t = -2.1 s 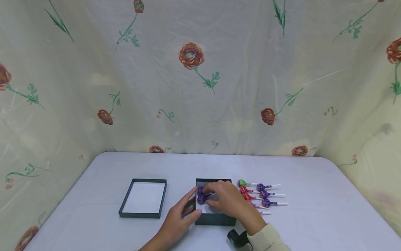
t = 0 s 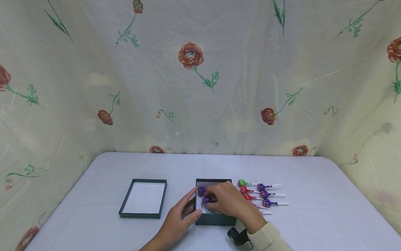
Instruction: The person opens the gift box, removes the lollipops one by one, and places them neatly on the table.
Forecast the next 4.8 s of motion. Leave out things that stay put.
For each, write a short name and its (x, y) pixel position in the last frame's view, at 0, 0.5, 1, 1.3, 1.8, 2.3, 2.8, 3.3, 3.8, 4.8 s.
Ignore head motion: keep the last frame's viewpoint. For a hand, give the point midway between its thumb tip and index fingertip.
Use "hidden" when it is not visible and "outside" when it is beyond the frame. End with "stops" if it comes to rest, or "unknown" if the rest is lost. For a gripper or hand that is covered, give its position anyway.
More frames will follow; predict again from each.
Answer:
purple lollipop: (207, 201) (207, 196) (212, 190) (217, 186) (229, 189) (248, 195) (263, 200) (268, 204) (270, 206) (270, 208)
right hand: (209, 196) (209, 192) (214, 186) (218, 184) (229, 187) (246, 191) (260, 196) (266, 201) (268, 203) (268, 206)

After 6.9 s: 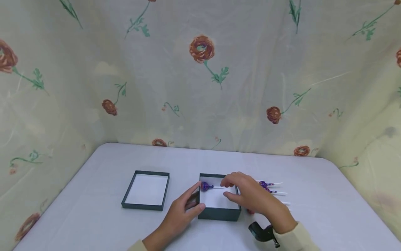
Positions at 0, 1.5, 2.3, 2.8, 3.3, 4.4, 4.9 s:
purple lollipop: (206, 186) (205, 186) (206, 191) (206, 192) (206, 189) (212, 181) (224, 181)
right hand: (224, 187) (209, 183) (208, 187) (208, 188) (209, 186) (214, 179) (226, 180)

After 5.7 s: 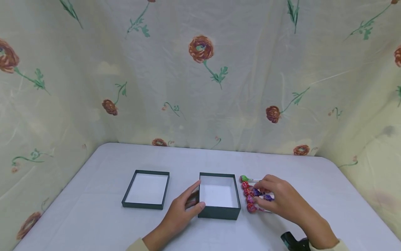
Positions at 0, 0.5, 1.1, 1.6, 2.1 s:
purple lollipop: (256, 192) (273, 204) (278, 208) (276, 212) hidden
right hand: (254, 190) (268, 201) (272, 206) (272, 209) unknown

